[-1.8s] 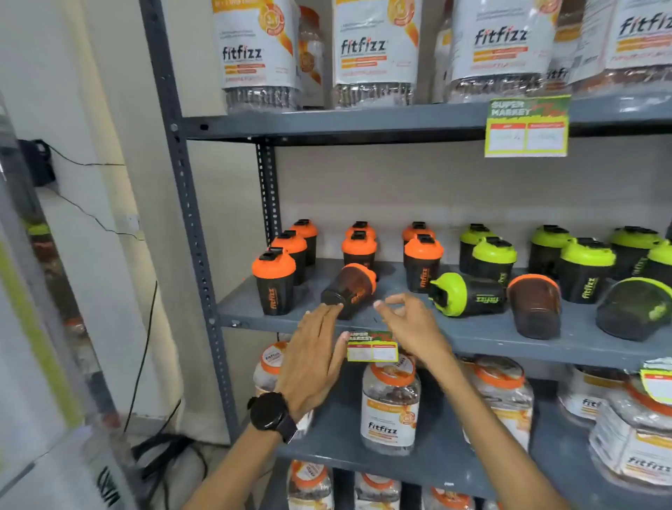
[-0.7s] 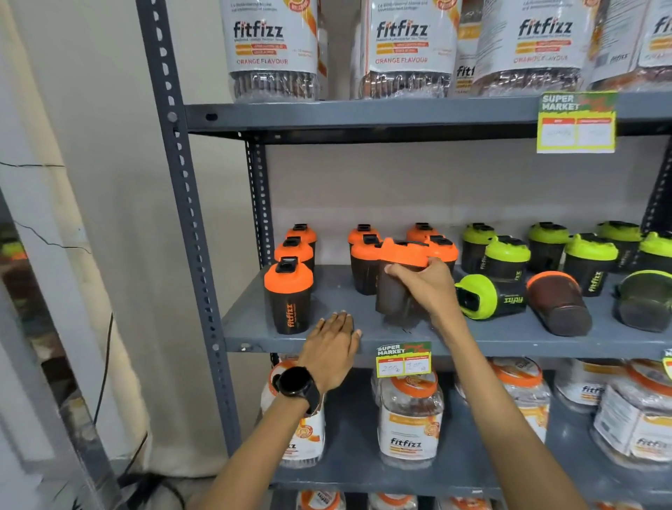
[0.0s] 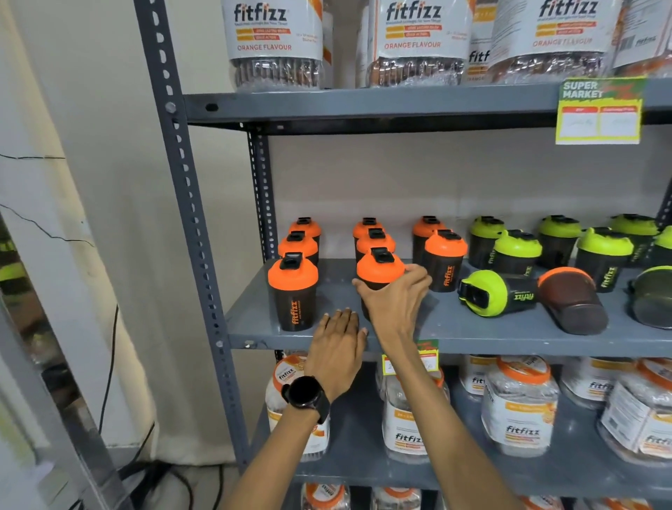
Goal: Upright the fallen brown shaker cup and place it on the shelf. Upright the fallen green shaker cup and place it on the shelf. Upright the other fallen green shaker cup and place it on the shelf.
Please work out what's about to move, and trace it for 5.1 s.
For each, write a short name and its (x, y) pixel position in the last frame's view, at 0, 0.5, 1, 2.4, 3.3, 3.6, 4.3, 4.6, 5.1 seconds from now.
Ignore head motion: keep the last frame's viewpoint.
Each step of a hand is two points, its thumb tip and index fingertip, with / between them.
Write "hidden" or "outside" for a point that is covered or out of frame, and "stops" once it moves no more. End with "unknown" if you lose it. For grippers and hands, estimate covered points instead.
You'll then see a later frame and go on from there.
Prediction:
green-lidded black shaker cup: (498, 293) (498, 293) (496, 292) (520, 282) stops
orange-lidded brown shaker cup: (572, 301) (572, 301) (572, 301) (572, 301) (563, 296) (478, 275) (454, 282) stops
green-lidded black shaker cup: (653, 297) (653, 297) (653, 297) (653, 297) (653, 297) (653, 297) (653, 297) (653, 297) (637, 297)
left hand: (359, 329)/(352, 311) (386, 347)/(372, 327) (477, 328)/(461, 324) (477, 326)/(458, 310) (477, 324)/(460, 323) (454, 327)/(436, 317) (462, 343)/(449, 329) (551, 355)/(537, 338) (633, 321)/(610, 322)
right hand: (356, 278)/(403, 268) (445, 287)/(462, 281) (518, 307)/(488, 259) (604, 249)/(612, 253) (543, 300)/(592, 262) (458, 281)/(505, 242) (495, 325)/(509, 302) (629, 336)/(636, 337) outside

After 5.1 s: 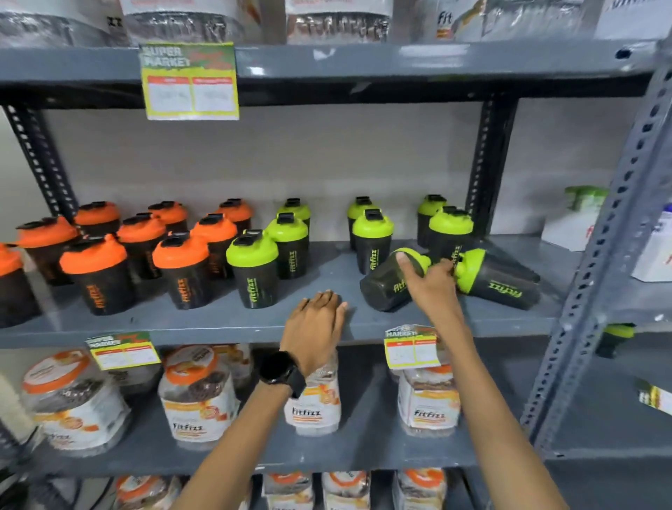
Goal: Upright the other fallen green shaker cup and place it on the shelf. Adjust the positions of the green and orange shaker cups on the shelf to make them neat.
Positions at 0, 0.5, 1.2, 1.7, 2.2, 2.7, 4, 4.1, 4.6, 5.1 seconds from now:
green-lidded black shaker cup: (394, 280) (402, 281) (378, 268) (375, 268) (375, 268) (375, 268) (386, 267) stops
green-lidded black shaker cup: (497, 280) (497, 280) (497, 280) (495, 276) (466, 261) (464, 267) (471, 266) stops
left hand: (342, 306)/(339, 307) (339, 303)/(335, 288) (340, 303)/(336, 287) (340, 302)/(337, 287) (339, 302)/(337, 290) (339, 302)/(336, 285) (410, 281)/(360, 268) (411, 282)/(362, 270) stops
right hand: (397, 255)/(443, 262) (392, 265)/(429, 271) (354, 286)/(417, 239) (480, 291)/(463, 247) (457, 281)/(468, 228) (449, 268)/(489, 229) (454, 291)/(503, 271) stops

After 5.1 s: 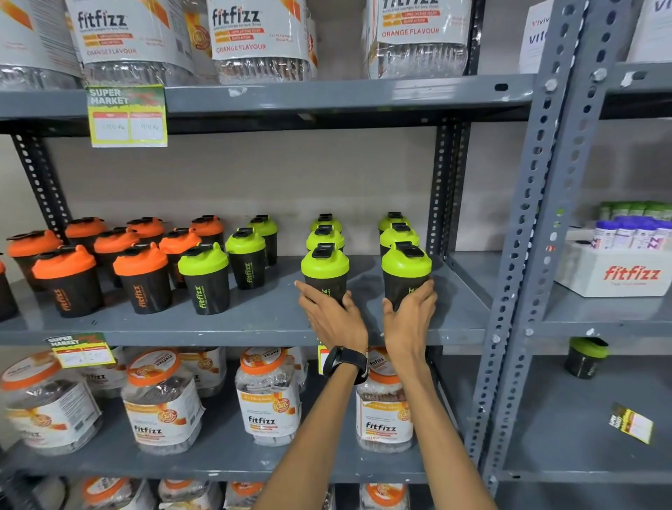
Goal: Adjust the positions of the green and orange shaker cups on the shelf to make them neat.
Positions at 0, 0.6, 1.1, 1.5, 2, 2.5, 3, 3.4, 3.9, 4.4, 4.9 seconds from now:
green-lidded black shaker cup: (206, 279) (206, 279) (206, 279) (206, 279) (205, 277) (206, 278) (220, 284) stops
left hand: (347, 292)/(296, 283) (347, 292)/(293, 284) (279, 339)/(259, 312) (136, 323)/(102, 302) (158, 294)/(107, 282) (151, 302)/(127, 280) (157, 306)/(132, 284) (156, 307)/(126, 284) (100, 310)/(54, 295) outside outside
right hand: (386, 302)/(434, 280) (383, 302)/(435, 280) (382, 329)/(398, 307) (214, 322)/(240, 291) (180, 296)/(234, 271) (184, 297)/(225, 273) (198, 303)/(236, 278) (199, 304)/(236, 277) (167, 325)/(191, 303) (42, 309)/(70, 279) (46, 301)/(92, 278)

